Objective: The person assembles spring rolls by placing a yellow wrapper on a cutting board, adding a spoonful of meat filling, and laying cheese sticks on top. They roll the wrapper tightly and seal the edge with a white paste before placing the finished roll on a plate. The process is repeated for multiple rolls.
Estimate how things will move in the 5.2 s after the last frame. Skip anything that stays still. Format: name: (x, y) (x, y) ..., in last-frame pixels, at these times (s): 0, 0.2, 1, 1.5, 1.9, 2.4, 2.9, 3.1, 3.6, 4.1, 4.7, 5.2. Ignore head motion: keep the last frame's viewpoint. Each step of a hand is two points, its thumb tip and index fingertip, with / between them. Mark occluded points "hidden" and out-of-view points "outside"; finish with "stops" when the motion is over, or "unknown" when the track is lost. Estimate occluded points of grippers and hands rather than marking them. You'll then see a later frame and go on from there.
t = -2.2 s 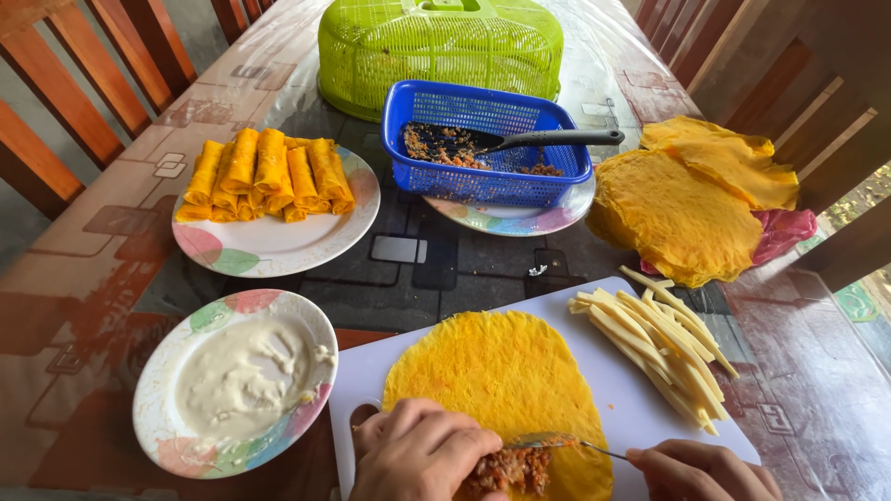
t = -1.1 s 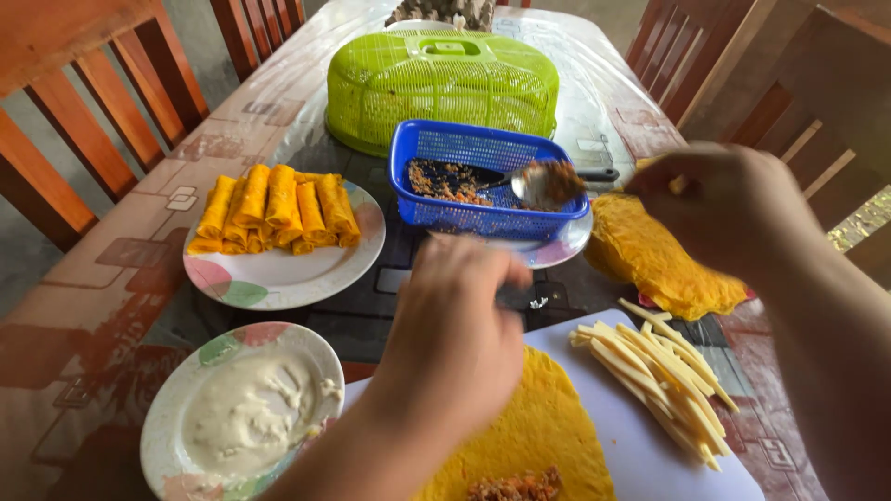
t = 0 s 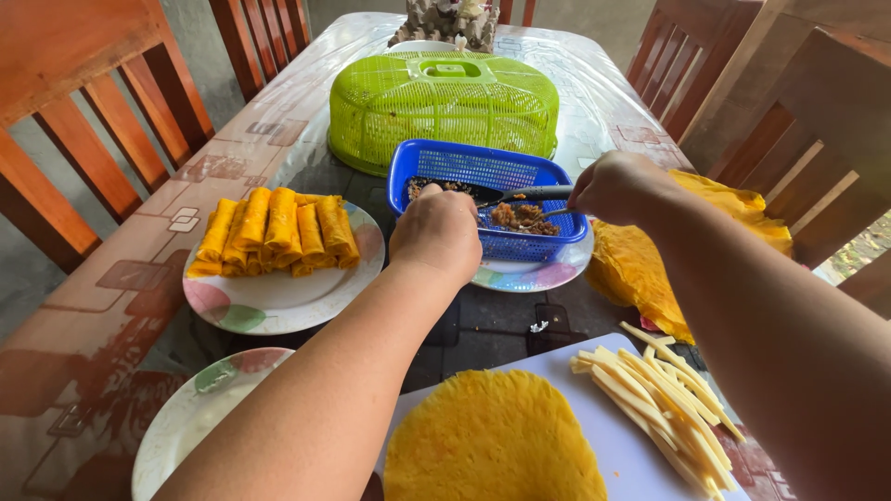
metal spoon: (539, 216) (538, 208) (602, 491) (621, 494) (622, 480) (623, 495) (637, 498) (636, 498) (642, 408) (561, 195) (571, 211) (580, 225)
left hand: (462, 232)/(472, 216) (466, 224)/(475, 203) outside outside outside outside outside outside outside (502, 304)/(510, 268) (507, 304)/(514, 264) (541, 488)/(545, 445)
right hand: (576, 209)/(572, 207) (587, 204)/(581, 202) (677, 487)/(652, 476) (693, 488)/(673, 476) (693, 471)/(678, 464) (691, 481)/(675, 480) (709, 491)/(690, 487) (713, 490)/(695, 489) (717, 409)/(704, 402) (612, 205)/(600, 196) (582, 264)/(560, 242) (708, 441)/(708, 424)

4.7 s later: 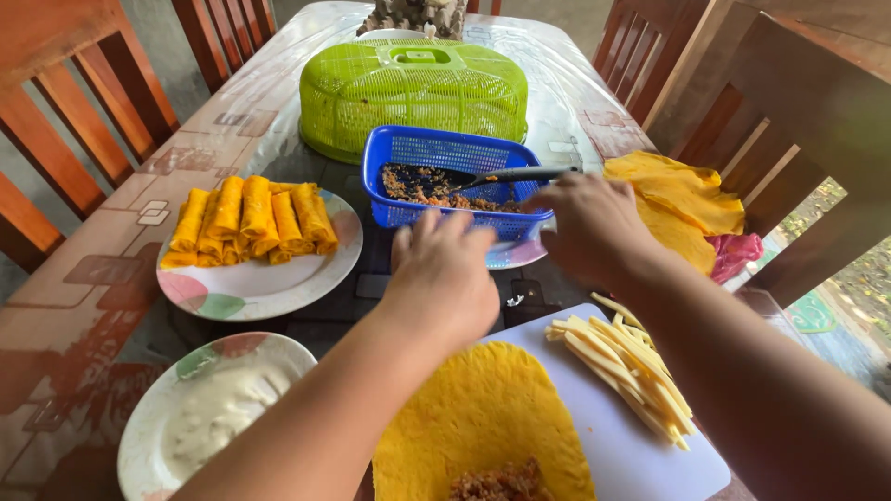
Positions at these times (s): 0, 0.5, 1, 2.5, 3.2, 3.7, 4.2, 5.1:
cheese stick: hidden hidden hidden (655, 346) (605, 299) (623, 317) (674, 371) outside
left hand: (480, 279)/(486, 242) (513, 441)/(516, 403) (585, 340)/(601, 333) (647, 351)/(648, 346) (619, 270)/(621, 280) (620, 331)/(632, 306) (626, 358)/(649, 365) outside/(460, 493)
right hand: (550, 242)/(528, 222) (664, 396)/(665, 381) (688, 397)/(690, 383) (657, 358)/(660, 361) (651, 357)/(645, 349) (659, 396)/(659, 379) (701, 380)/(684, 374) outside/(491, 491)

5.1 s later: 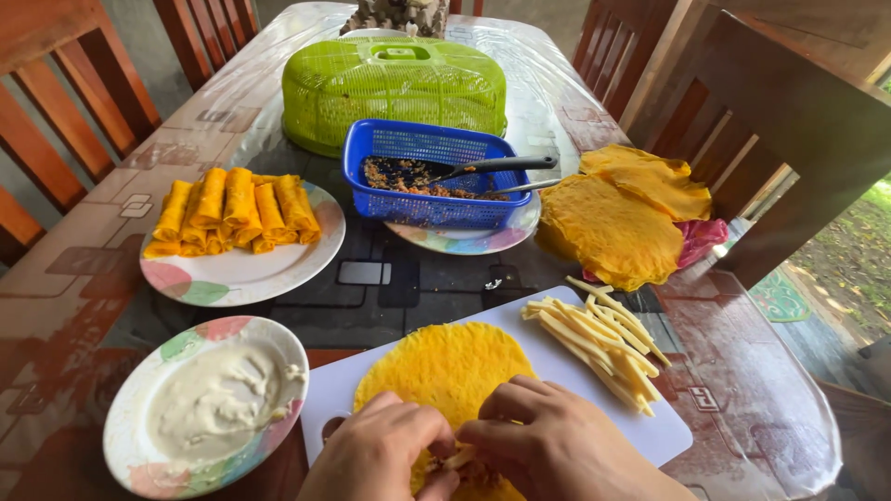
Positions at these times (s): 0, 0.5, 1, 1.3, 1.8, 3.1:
spoonful of meat filling: (476, 470) (476, 470) (476, 470) (492, 456) hidden hidden
left hand: (443, 479)/(439, 449) outside (468, 495)/(449, 500) (462, 469)/(448, 457) (452, 441)/(443, 429) (416, 378)/(427, 361)
right hand: (489, 471)/(466, 443) (496, 457)/(482, 440) (499, 480)/(469, 461) (533, 486)/(476, 463) (486, 451)/(478, 443) (465, 468)/(439, 416)

